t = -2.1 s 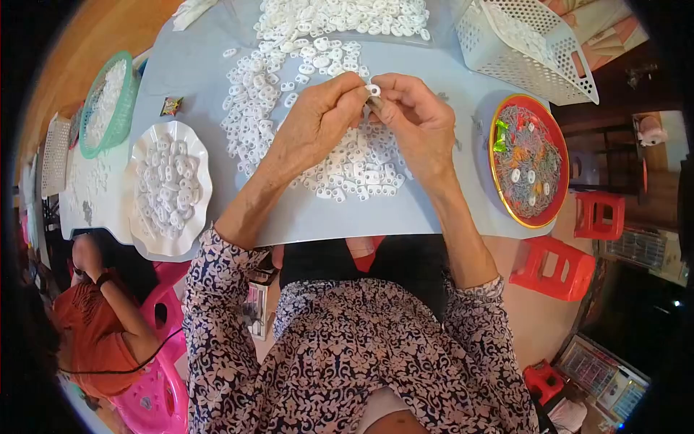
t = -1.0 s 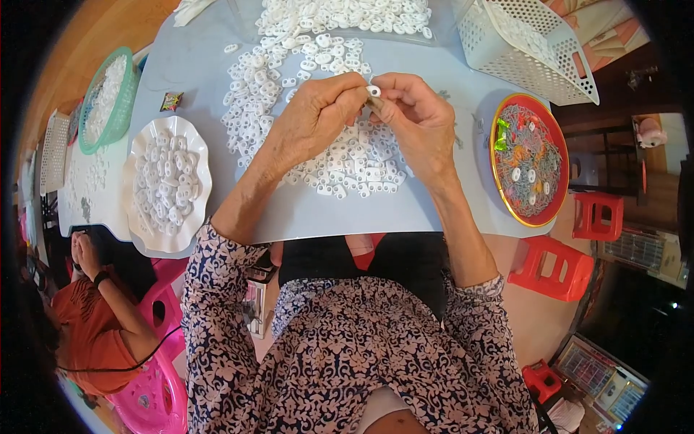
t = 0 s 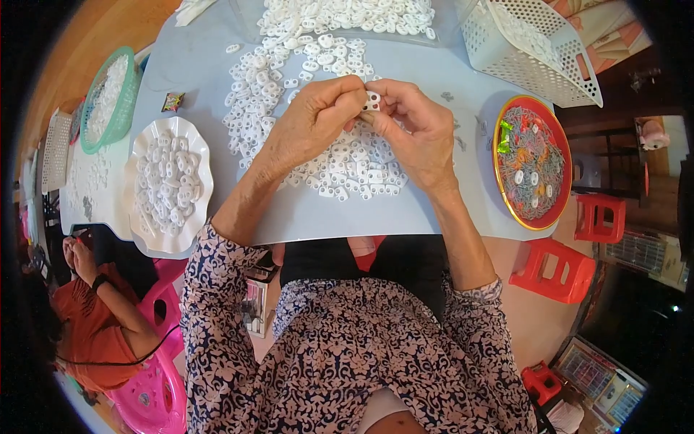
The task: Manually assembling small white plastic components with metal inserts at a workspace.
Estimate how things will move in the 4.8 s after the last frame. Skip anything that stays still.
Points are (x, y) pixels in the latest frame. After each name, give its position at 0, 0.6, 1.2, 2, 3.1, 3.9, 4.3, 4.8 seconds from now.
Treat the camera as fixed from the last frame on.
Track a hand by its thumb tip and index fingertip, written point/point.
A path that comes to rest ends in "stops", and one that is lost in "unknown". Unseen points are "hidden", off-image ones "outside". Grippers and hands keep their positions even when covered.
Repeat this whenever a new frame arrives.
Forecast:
left hand: (360, 94)/(352, 115) (362, 95)/(356, 116) (363, 101)/(357, 122) (364, 92)/(359, 110) (371, 113)/(363, 121) (365, 116)/(360, 121) (355, 106)/(362, 113) (359, 81)/(362, 103)
right hand: (370, 116)/(371, 87) (368, 115)/(381, 98) (368, 120)/(379, 108) (385, 98)/(376, 88) (388, 97)/(384, 97) (388, 101)/(383, 102) (378, 106)/(374, 107) (528, 34)/(530, 35)

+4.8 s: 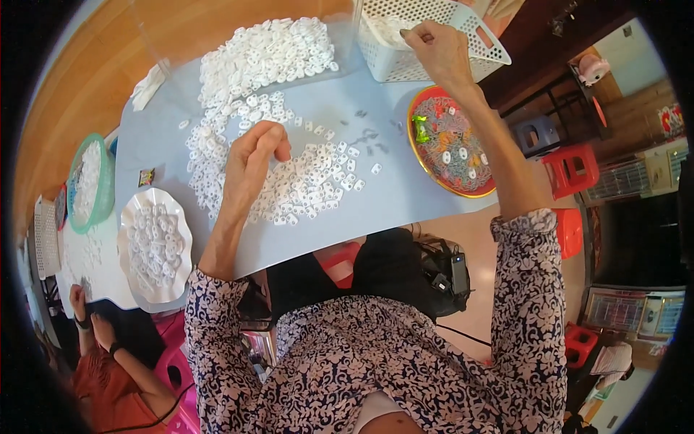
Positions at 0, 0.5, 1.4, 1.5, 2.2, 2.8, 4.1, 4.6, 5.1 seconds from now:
right hand: (404, 32)/(408, 32) (346, 120)/(347, 117) (348, 108)/(343, 104) (343, 108)/(337, 103) (309, 139)/(304, 133) (290, 129)/(291, 133) (292, 132)/(291, 136) (296, 136)/(292, 138) (301, 133)/(295, 134)

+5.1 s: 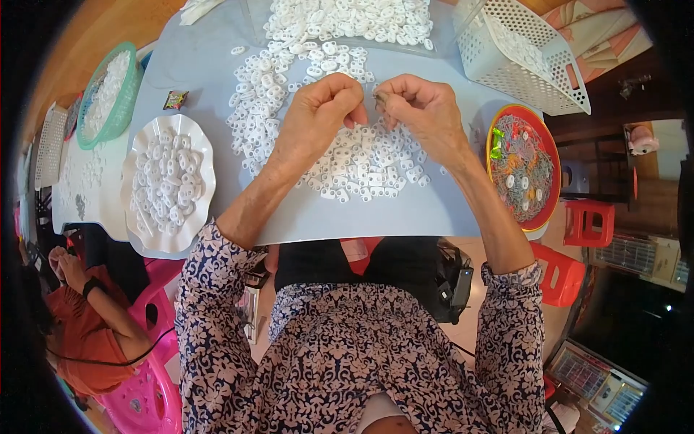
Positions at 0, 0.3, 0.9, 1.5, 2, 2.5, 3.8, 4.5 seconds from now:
left hand: (355, 91)/(366, 102) (365, 100)/(368, 102) (420, 90)/(421, 98) (418, 107)/(415, 121) (413, 95)/(417, 110) (386, 75)/(394, 87) (373, 94)/(374, 103) (373, 97)/(377, 107)
right hand: (385, 102)/(377, 101) (393, 102)/(387, 101) (438, 117)/(434, 116) (431, 120)/(430, 120) (428, 107)/(428, 97) (436, 113)/(436, 111) (407, 112)/(410, 106) (392, 98)/(386, 94)

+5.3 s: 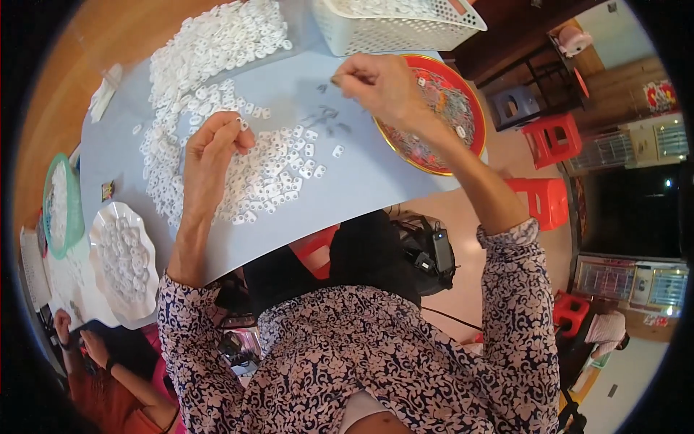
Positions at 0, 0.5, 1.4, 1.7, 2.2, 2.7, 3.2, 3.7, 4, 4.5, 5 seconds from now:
small white plastic plate with holes: (242, 125) (239, 121) (245, 121) (257, 125) (259, 125) (262, 125) (262, 118) (266, 122) (266, 124) (267, 118) (278, 108)
left hand: (232, 122)/(246, 126) (228, 122)/(242, 123) (239, 121)/(249, 123) (249, 125)/(261, 127) (254, 125)/(264, 130) (257, 125)/(266, 133) (258, 124)/(267, 129) (263, 127)/(271, 131) (261, 129)/(271, 132) (261, 127)/(271, 132) (206, 115)/(210, 109)
right hand: (340, 83)/(340, 84) (394, 98)/(399, 95) (310, 111)/(315, 107) (283, 115)/(278, 113) (271, 114)/(267, 103) (270, 117)/(268, 102) (272, 114)/(270, 100) (272, 114)/(274, 117) (274, 111)/(275, 115) (273, 115)/(276, 119) (279, 106)/(279, 107)

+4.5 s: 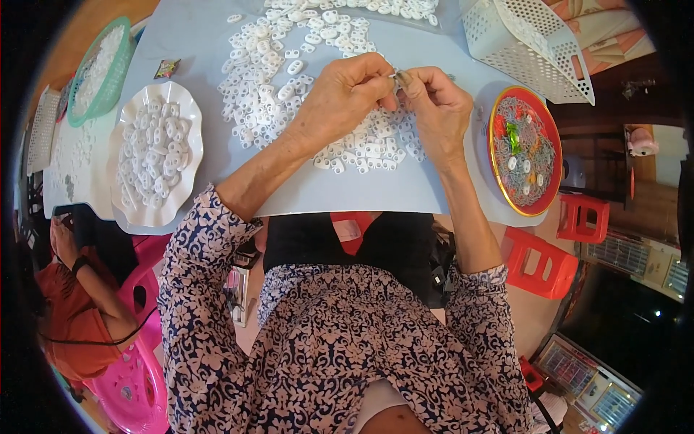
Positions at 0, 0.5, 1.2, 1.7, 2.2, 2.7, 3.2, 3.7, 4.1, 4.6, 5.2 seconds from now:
small white plastic plate with holes: (394, 77) (408, 74) (411, 71) (405, 77) (399, 76) (389, 80) (378, 91) (381, 90) (381, 86) (383, 87) (388, 85)
white plastic oval cover: hidden hidden hidden hidden (367, 69) (378, 71) (379, 64) (381, 72) stops
left hand: (386, 83)/(390, 92) (331, 40)/(334, 36) (342, 45)/(339, 48) (328, 94)/(326, 87) (363, 66)/(370, 71) (374, 74)/(382, 68) (372, 63)/(381, 60) (375, 64)/(380, 65) (379, 62)/(385, 64) (379, 68)/(382, 70) (376, 74)/(381, 65)
right hand: (402, 78)/(399, 82) (412, 73)/(408, 73) (414, 71)/(408, 67) (407, 77)/(401, 69) (406, 81)/(397, 72) (400, 82)/(390, 74) (389, 88)/(388, 69) (390, 88)/(391, 67) (390, 84)/(392, 66) (397, 83)/(396, 67) (401, 83)/(401, 66)

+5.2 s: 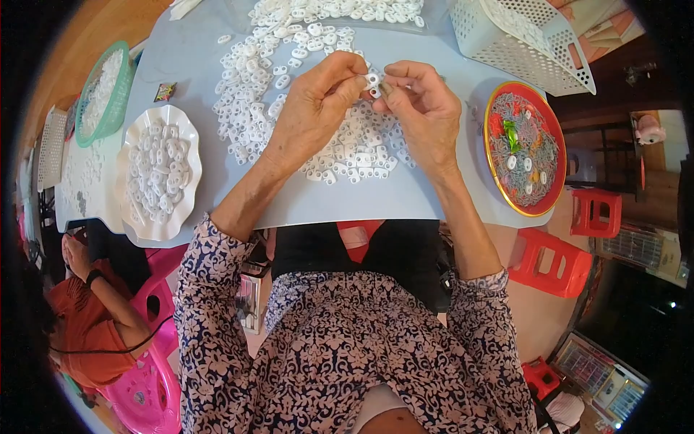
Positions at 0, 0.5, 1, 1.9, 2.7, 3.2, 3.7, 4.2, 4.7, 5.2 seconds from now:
left hand: (361, 82)/(367, 72) (361, 80)/(368, 77) (361, 82)/(366, 87) (361, 81)/(368, 98) (365, 80)/(373, 95) (363, 80)/(372, 93) (361, 87)/(360, 104) (365, 90)/(362, 110) (362, 80)/(371, 93) (363, 83)/(367, 97)
right hand: (388, 89)/(387, 72) (382, 93)/(380, 74) (383, 90)/(379, 76) (385, 88)/(383, 75) (388, 88)/(388, 73) (387, 89)/(388, 74) (382, 91)/(381, 75) (384, 88)/(377, 80) (381, 98)/(376, 76) (377, 98)/(377, 73)

